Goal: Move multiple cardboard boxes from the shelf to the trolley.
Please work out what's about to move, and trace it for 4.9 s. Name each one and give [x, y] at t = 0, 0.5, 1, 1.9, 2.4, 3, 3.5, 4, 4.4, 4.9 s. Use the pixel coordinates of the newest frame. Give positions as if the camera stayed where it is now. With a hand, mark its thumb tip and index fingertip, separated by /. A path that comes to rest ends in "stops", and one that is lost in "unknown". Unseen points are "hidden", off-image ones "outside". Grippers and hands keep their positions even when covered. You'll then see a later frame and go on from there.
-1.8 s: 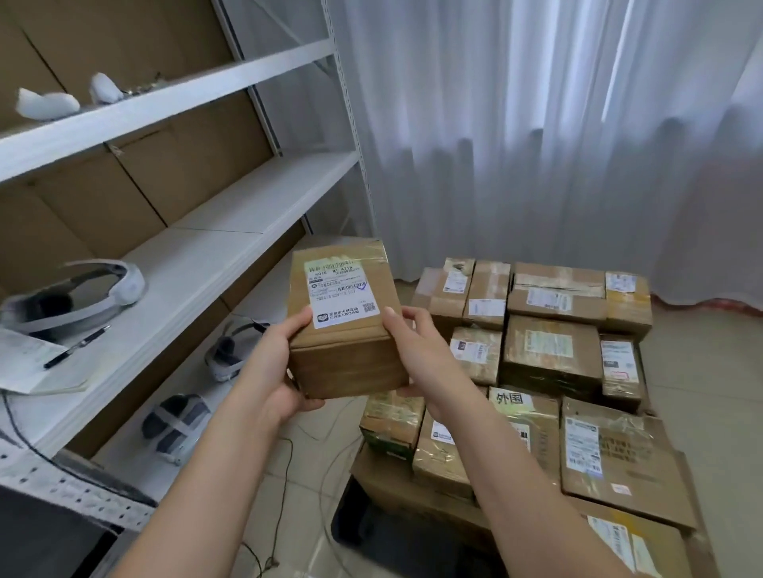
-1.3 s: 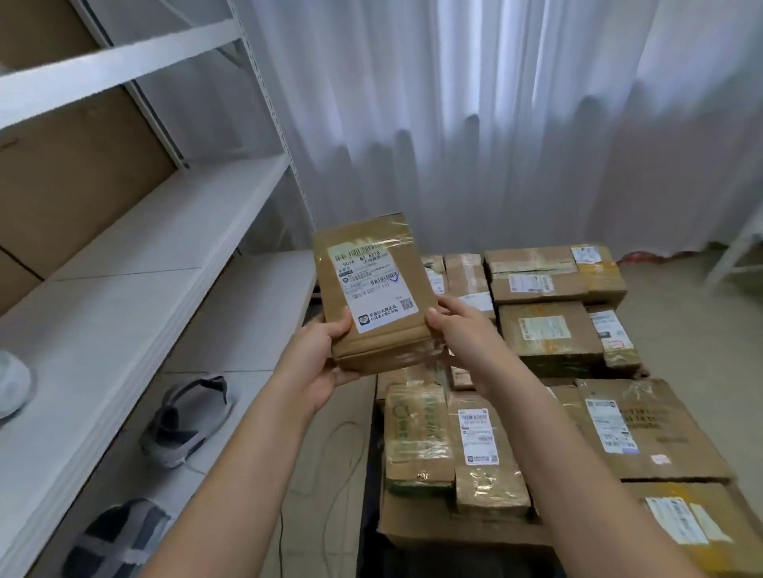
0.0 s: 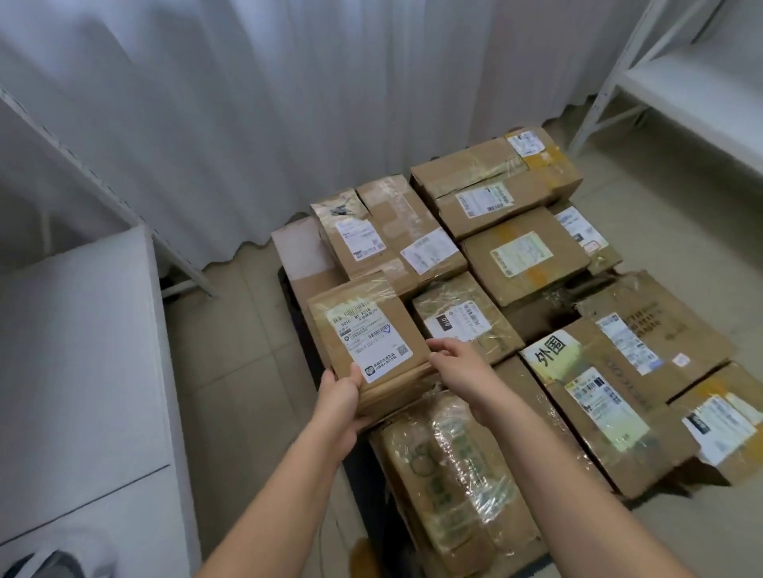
small brown box with white and green label: [370, 340] [390, 351] [402, 355] [396, 348] stops
left hand: [356, 366]/[351, 364] [384, 370]/[372, 366] [396, 388]/[374, 374] [417, 389]/[397, 375] [622, 417]/[625, 394] outside unknown
right hand: [431, 351]/[425, 339] [441, 364]/[438, 348] [448, 380]/[445, 357] [507, 365]/[488, 352] [714, 382]/[668, 360] unknown

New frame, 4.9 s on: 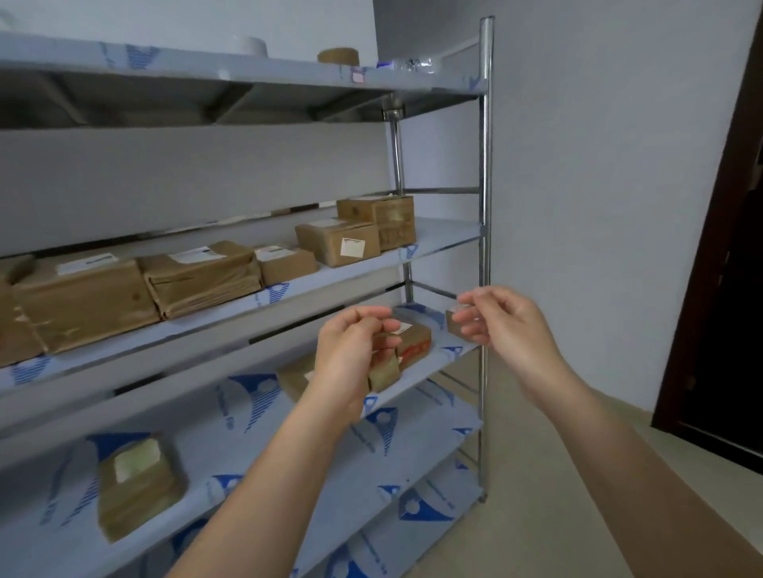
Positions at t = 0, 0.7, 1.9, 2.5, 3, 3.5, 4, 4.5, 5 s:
brown box with 010 label and red-edged sticker: [381, 219] [381, 219] [385, 215] [409, 189] [337, 218] outside hidden hidden hidden
left hand: [373, 328]/[390, 314] [367, 207]/[369, 198] [377, 196]/[371, 198] [398, 174]/[391, 177] [337, 202]/[330, 219] outside unknown
right hand: [478, 290]/[457, 301] [431, 202]/[424, 204] [420, 188]/[394, 204] [438, 179]/[434, 172] [386, 193]/[367, 185] outside unknown

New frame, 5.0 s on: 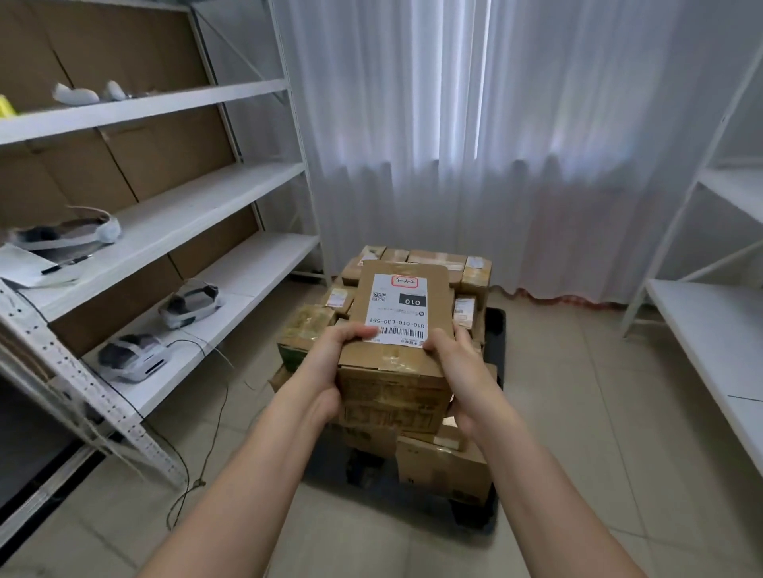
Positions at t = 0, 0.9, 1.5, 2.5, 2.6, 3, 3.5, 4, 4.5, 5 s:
brown box with 010 label and red-edged sticker: [397, 343] [270, 225] [235, 227] [292, 216] [298, 220] [304, 242] [335, 265] [340, 273] [333, 261] [322, 247]
left hand: [382, 331]/[387, 333] [260, 214]/[267, 220] [224, 219]/[232, 224] [282, 212]/[286, 220] [288, 215]/[291, 223] [297, 240]/[299, 245] [325, 261]/[326, 264] [332, 270]/[331, 271] [325, 260]/[321, 262] [320, 228]/[322, 234]
right hand: [427, 335]/[437, 317] [283, 214]/[299, 216] [240, 221]/[261, 222] [295, 212]/[310, 210] [299, 215]/[314, 215] [306, 243]/[314, 244] [336, 267]/[345, 266] [337, 270]/[346, 269] [332, 253]/[341, 253] [324, 226]/[332, 224]

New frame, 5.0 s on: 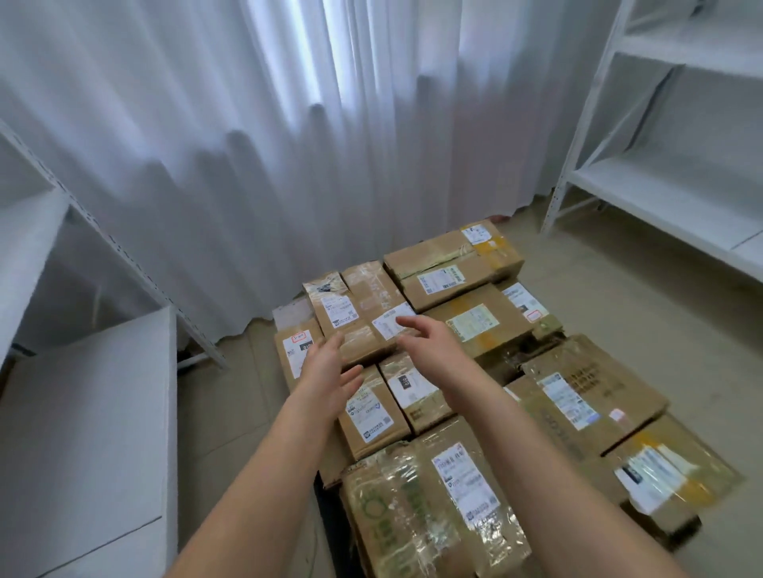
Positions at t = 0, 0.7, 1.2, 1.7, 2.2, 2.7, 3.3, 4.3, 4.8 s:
left hand: [343, 332]/[332, 336] outside unknown

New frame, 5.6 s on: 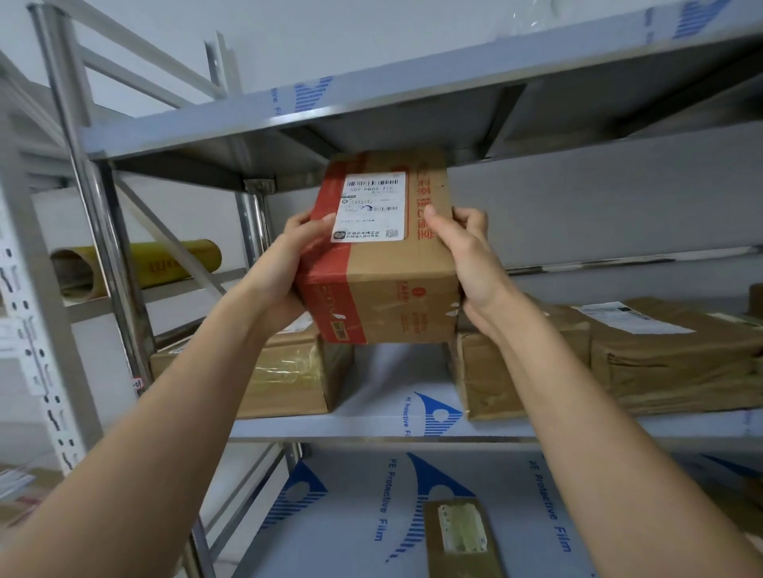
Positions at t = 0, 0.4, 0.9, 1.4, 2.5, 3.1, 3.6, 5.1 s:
cardboard box with red stripe: [381, 248] [356, 254] [235, 348] hidden hidden hidden hidden hidden
left hand: [338, 221]/[333, 212] [302, 231]/[315, 224] [133, 365]/[180, 364] unknown
right hand: [426, 207]/[437, 215] [409, 220]/[411, 215] [302, 356]/[302, 311] unknown

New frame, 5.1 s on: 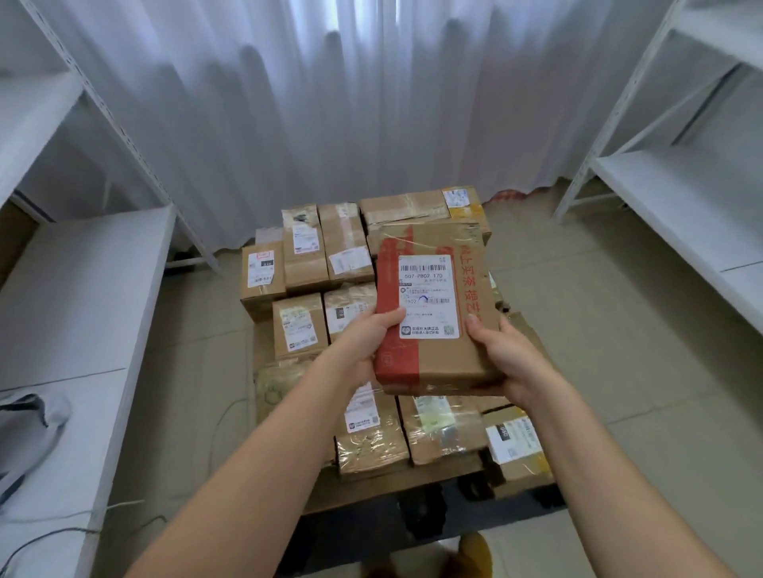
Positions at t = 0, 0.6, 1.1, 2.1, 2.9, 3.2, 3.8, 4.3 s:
cardboard box with red stripe: [435, 306] [523, 323] [542, 349] [492, 357] [490, 366] [490, 366] [490, 366] hidden
left hand: [404, 314]/[405, 314] [515, 328]/[507, 327] [538, 365]/[531, 351] [493, 373]/[490, 366] [485, 297]/[473, 285] [471, 263]/[473, 246] outside unknown
right hand: [464, 316]/[470, 310] [568, 314]/[569, 307] [584, 338]/[583, 333] [543, 360]/[534, 345] [529, 281]/[524, 267] [561, 240]/[548, 232] outside unknown

